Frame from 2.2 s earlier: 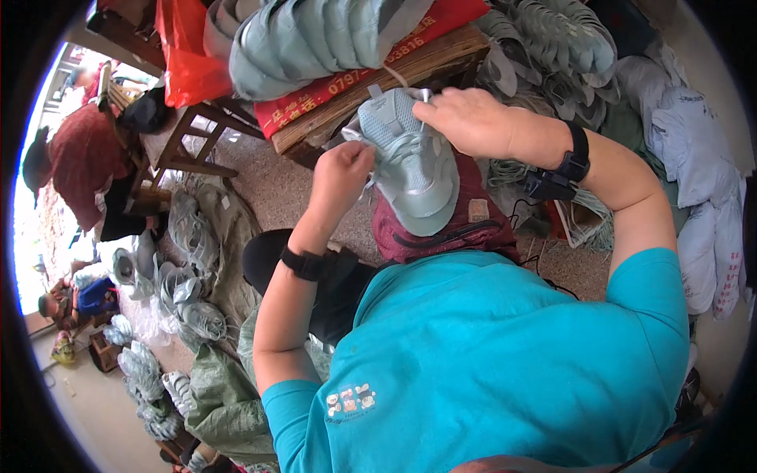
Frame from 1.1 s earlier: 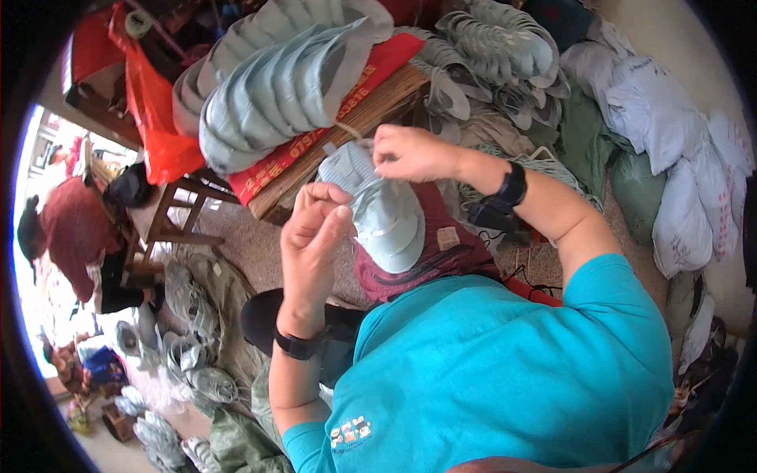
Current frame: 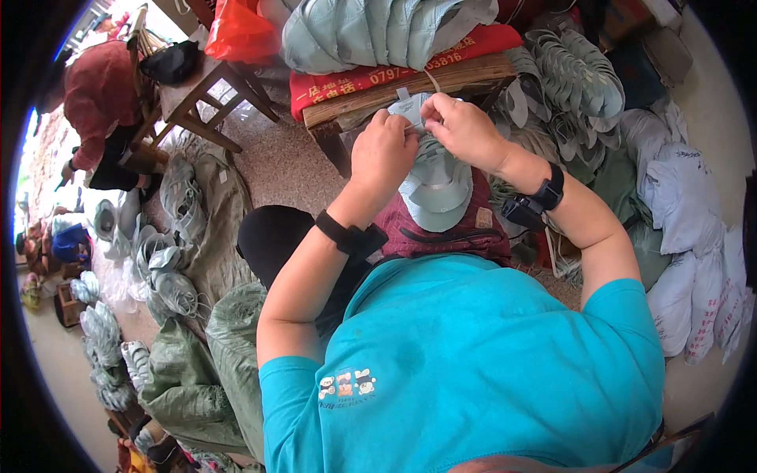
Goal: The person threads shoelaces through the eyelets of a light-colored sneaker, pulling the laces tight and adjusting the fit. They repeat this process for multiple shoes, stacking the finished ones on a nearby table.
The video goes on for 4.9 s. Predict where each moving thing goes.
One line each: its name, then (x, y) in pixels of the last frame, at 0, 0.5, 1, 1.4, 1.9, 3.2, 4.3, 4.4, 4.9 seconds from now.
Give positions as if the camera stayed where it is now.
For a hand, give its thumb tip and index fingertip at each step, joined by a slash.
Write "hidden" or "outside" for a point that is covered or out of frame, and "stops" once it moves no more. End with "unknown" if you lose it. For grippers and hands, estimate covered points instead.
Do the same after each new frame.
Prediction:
pale blue sneaker upper: (431, 169) (430, 170) (428, 166) (426, 195) (438, 168) (429, 162) stops
pale blue shoelace: (426, 148) (426, 151) (388, 129) (414, 138) (435, 146) (427, 140) stops
left hand: (412, 138)/(405, 129) (405, 136)/(398, 123) (395, 137)/(398, 132) (420, 149)/(408, 126) (421, 138)/(417, 131) (379, 136)/(368, 130) (343, 133)/(343, 128) (344, 138)/(347, 135) (331, 145)/(329, 141)
right hand: (431, 123)/(429, 108) (424, 127)/(420, 117) (195, 121)/(190, 120) (228, 271)/(223, 272) (437, 109)/(440, 103) (551, 85)/(551, 81) (438, 122)/(439, 114) (440, 123)/(440, 116) (472, 120)/(470, 119)

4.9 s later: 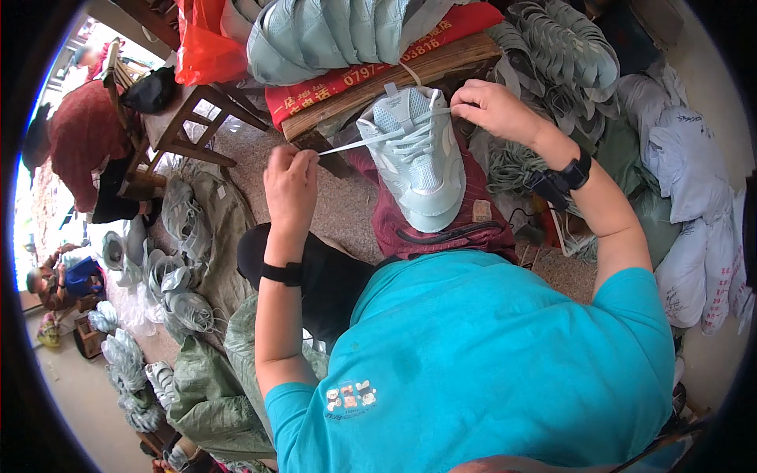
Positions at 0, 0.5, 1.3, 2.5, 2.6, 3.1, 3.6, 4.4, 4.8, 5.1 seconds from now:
left hand: (315, 154)/(312, 150) (258, 148)/(262, 134) (349, 137)/(346, 127) (376, 142)/(369, 140) (375, 137)/(371, 130) (383, 133)/(372, 136) (421, 103)/(428, 114) (316, 109)/(323, 99) (353, 140)/(352, 132) (358, 138)/(353, 122)
right hand: (458, 109)/(457, 107) (503, 69)/(493, 66) (446, 114)/(447, 117) (446, 117)/(443, 105) (443, 118)/(449, 107) (417, 111)/(435, 106) (392, 66)/(388, 81) (438, 55)/(429, 63) (464, 90)/(454, 93) (454, 99)/(442, 92)

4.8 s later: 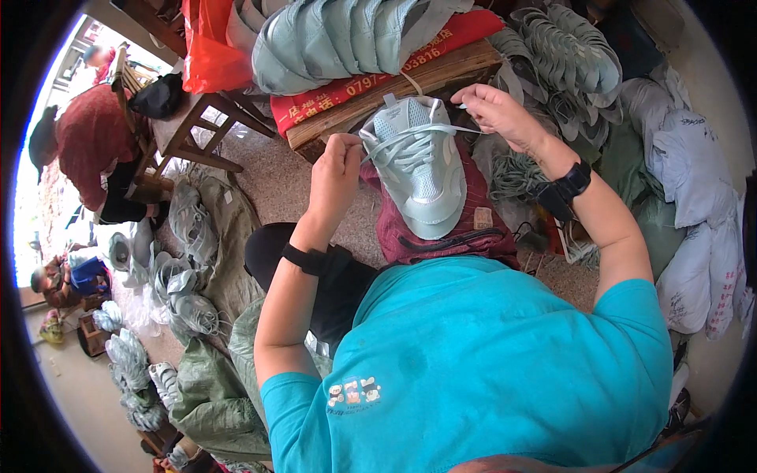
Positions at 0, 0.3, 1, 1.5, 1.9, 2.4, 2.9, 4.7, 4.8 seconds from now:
pale blue sneaker upper: (418, 166) (418, 166) (419, 166) (420, 168) (419, 166) (419, 166) (418, 175) (459, 94) (459, 95)
left hand: (356, 149)/(356, 141) (361, 147)/(356, 131) (364, 149)/(360, 155) (366, 141)/(356, 138) (360, 147)/(364, 131) (376, 127)/(370, 127) (354, 118)/(355, 115) (409, 88)/(413, 78) (410, 87)/(414, 77)
right hand: (465, 99)/(455, 102) (454, 108)/(443, 101) (449, 113)/(446, 109) (453, 115)/(457, 112) (438, 116)/(435, 108) (445, 116)/(444, 110) (397, 112)/(407, 106) (465, 77)/(439, 74) (465, 79)/(440, 74)

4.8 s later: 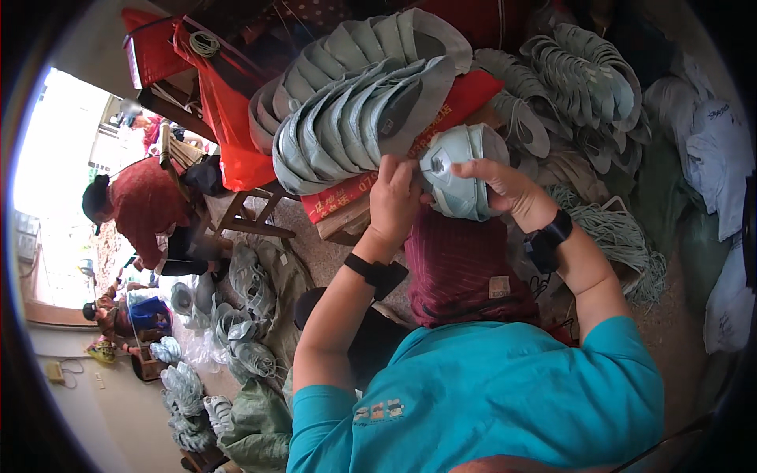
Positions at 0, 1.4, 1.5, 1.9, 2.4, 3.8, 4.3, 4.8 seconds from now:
pale blue sneaker upper: (461, 174) (427, 89) stops
pale blue sneaker upper: hidden hidden hidden hidden hidden (269, 378) (373, 264) (431, 246)
beige bundling string: hidden hidden hidden (462, 157) hidden (441, 168) stops
left hand: (414, 176)/(415, 166) (392, 184)/(399, 154) (402, 179)/(416, 150) (404, 158)/(422, 133) (279, 299)/(276, 291) (242, 378)/(246, 350) (344, 269)/(343, 254) (420, 239)/(383, 207)
right hand: (456, 166)/(436, 161) (391, 158)/(393, 134) (400, 157)/(404, 135) (497, 169)/(498, 169) (465, 194)/(461, 181) (345, 277)/(333, 260) (388, 256)/(372, 251) (445, 240)/(455, 195)

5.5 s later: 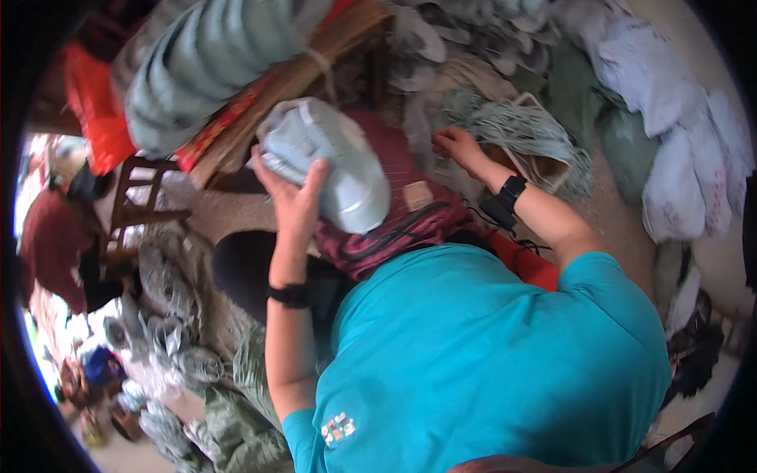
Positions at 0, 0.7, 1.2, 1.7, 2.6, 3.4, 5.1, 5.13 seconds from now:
pale blue shoelace: hidden hidden (387, 187) (385, 166) (334, 165) stops
left hand: (320, 162)/(260, 146) (311, 165)/(254, 150) (381, 212)/(382, 188) (325, 228)/(335, 226) (327, 186)/(325, 171) (329, 189)/(327, 170) (330, 188)/(319, 176) (330, 188)/(319, 176)
right hand: (438, 137)/(436, 134) (479, 142)/(480, 138) (409, 182)/(403, 176) (441, 103)/(436, 96) (349, 157)/(345, 152) (342, 161)/(341, 157) (336, 162)/(335, 157) (335, 165)/(334, 159)

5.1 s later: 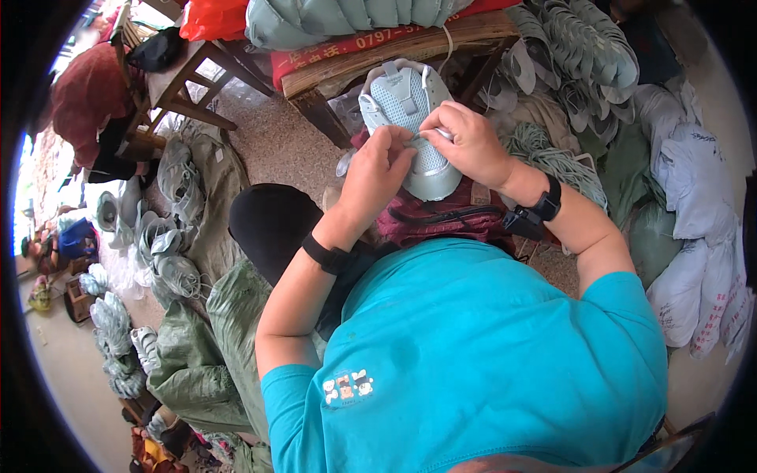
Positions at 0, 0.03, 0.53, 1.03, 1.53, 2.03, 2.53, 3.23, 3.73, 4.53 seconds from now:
pale blue shoelace: (420, 135) (420, 135) (419, 138) (348, 146) (395, 145) (456, 132) (432, 133) (415, 138) (436, 133) (427, 118)
left hand: (410, 153)/(406, 138) (410, 153)/(405, 138) (411, 147)/(404, 137) (173, 216)/(169, 213) (184, 207)/(183, 192) (385, 146)/(390, 145) (394, 146)/(394, 157) (395, 146)/(395, 124) (405, 136)/(397, 129) (397, 100)/(402, 117)
right hand: (429, 133)/(430, 128) (427, 134)/(428, 129) (428, 138)/(426, 129) (465, 137)/(465, 135) (524, 121)/(516, 120) (606, 159)/(603, 153) (492, 118)/(483, 115) (436, 131)/(439, 122) (456, 125)/(436, 110) (410, 97)/(416, 105)

